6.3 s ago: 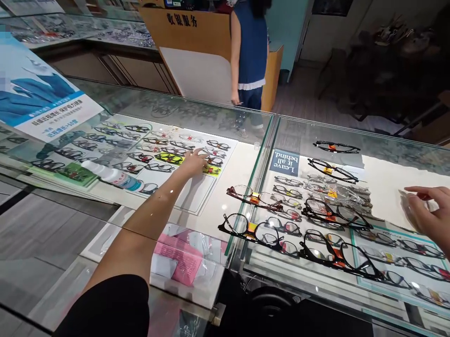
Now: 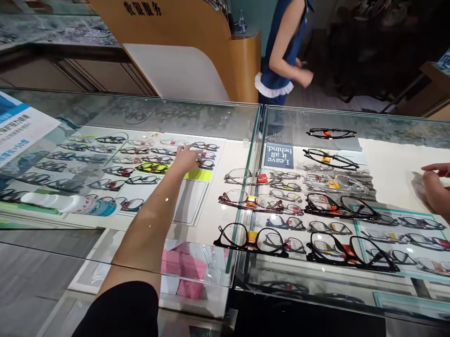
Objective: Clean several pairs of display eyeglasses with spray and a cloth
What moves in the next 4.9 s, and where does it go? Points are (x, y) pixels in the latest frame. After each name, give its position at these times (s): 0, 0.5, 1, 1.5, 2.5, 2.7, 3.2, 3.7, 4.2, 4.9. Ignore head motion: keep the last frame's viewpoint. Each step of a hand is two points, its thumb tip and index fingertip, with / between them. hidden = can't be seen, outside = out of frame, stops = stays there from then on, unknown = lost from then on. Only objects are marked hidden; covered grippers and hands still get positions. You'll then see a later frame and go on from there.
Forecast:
black glasses with yellow tag: (204, 164) (206, 163) (201, 173) (189, 231) (241, 199) (259, 187) (256, 152) stops
thin dark-framed glasses with red tag: (206, 154) (203, 155) (198, 165) (190, 222) (239, 187) (257, 175) (260, 142) (259, 141) (258, 143) (256, 133)
left hand: (198, 165)/(201, 164) (200, 162)/(201, 163) (195, 173)/(196, 173) (190, 227)/(182, 231) unknown
right hand: (429, 173)/(423, 167) (428, 170)/(422, 169) (421, 166)/(412, 168) (424, 167)/(409, 167) (412, 174)/(399, 176) (412, 173)/(399, 173) (410, 169)/(397, 170) (412, 168)/(397, 170) (412, 169)/(398, 171) (412, 169)/(393, 168)

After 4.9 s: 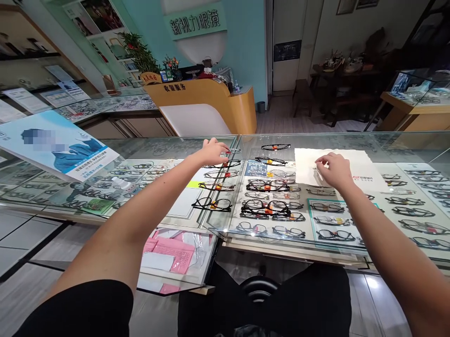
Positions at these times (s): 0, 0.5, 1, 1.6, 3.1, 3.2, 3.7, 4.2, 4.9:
slim dark glasses with yellow tag: (205, 166) (205, 166) (205, 166) (205, 166) (205, 166) (204, 166) (201, 167) (198, 185) (185, 232)
left hand: (227, 160)/(230, 156) (227, 154)/(231, 155) (229, 155)/(232, 159) (223, 157)/(222, 161) (208, 172)/(206, 167) (207, 171)/(206, 166) (206, 172)/(204, 170) (203, 192)/(202, 190) (184, 241)/(186, 241)
right hand: (319, 163)/(315, 165) (319, 163)/(316, 165) (320, 163)/(315, 165) (320, 164)/(317, 166) (315, 171)/(329, 161) (316, 171)/(329, 161) (313, 168)/(325, 159) (319, 160)/(326, 152) (304, 177)/(312, 158)

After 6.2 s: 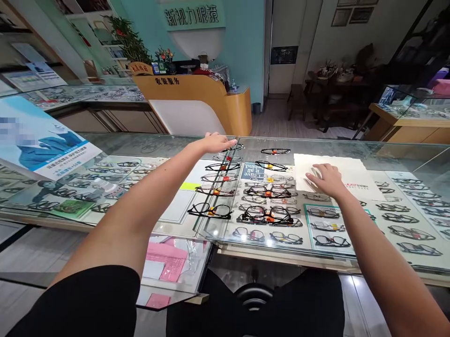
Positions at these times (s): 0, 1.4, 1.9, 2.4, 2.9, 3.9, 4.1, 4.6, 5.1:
round black glasses with yellow-orange tag: (210, 212) (210, 212) (210, 212) (210, 212) (212, 206) (214, 188) (215, 186) (216, 182) (213, 183)
reddish-brown glasses with orange tag: (215, 192) (215, 192) (215, 192) (215, 192) (218, 193) (220, 180) (220, 178) (219, 175) (218, 174)
left hand: (237, 141)/(229, 151) (245, 147)/(244, 150) (224, 212)/(224, 218) (209, 215)/(208, 213) (210, 206)/(210, 209) (213, 187)/(214, 190) (213, 186)/(215, 188) (216, 182)/(217, 180) (192, 170)/(190, 171)
right hand: (307, 173)/(311, 167) (321, 164)/(323, 163) (329, 162)/(329, 164) (331, 165)/(331, 166) (328, 166)/(328, 168) (325, 167)/(325, 168) (325, 166)/(324, 168) (309, 173)/(308, 173) (270, 211)/(269, 211)

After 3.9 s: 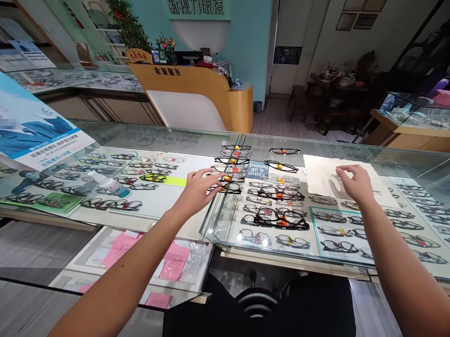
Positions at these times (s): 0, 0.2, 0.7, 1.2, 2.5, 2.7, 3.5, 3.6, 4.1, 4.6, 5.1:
large black glasses with orange tag: (281, 220) (281, 220) (281, 220) (279, 213) (274, 185) (275, 182) (275, 182) (275, 182) (275, 182) (278, 185) (275, 157)
black glasses with orange tag: (279, 195) (279, 195) (279, 195) (279, 195) (273, 175) (274, 172) (281, 173) stops
left hand: (220, 186)/(221, 189) (221, 184)/(222, 187) (224, 181)/(224, 179) (198, 166)/(195, 167) (194, 168)/(191, 168) (194, 168)/(191, 168) (196, 176)/(182, 166) (192, 179)/(180, 169) (272, 176)/(267, 181) (283, 185)/(278, 186) (279, 154)/(274, 158)
right hand: (337, 169)/(336, 171) (337, 169)/(335, 170) (325, 176)/(322, 175) (283, 214)/(281, 214) (280, 184)/(279, 186) (280, 182)/(279, 185) (366, 162)/(358, 164) (370, 163)/(364, 166) (374, 164)/(369, 166) (368, 158)/(364, 160) (279, 163)/(281, 168)

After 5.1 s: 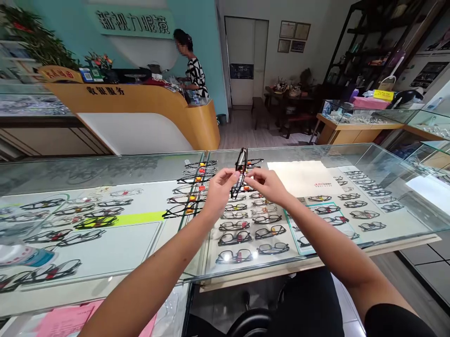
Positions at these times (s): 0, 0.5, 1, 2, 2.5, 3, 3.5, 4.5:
large black glasses with orange tag: (240, 172) (248, 176) (244, 173) (247, 174) (234, 159) (254, 172) (261, 167) (265, 167)
white spray bottle with teal label: (25, 256) (25, 256) (25, 256) (25, 256) (25, 256) (25, 256) (25, 256) outside
left hand: (240, 172)/(238, 175) (249, 179)/(246, 180) (245, 175)/(242, 176) (245, 176)/(242, 177) (235, 167)/(231, 170) (253, 183)/(251, 180) (144, 221)/(111, 209) (48, 231)/(14, 244)
right hand: (241, 180)/(246, 184) (248, 185)/(251, 189) (258, 173)/(257, 177) (259, 177)/(254, 172) (257, 177)/(259, 181) (245, 191)/(244, 178) (251, 183)/(247, 169) (254, 179)/(251, 167)

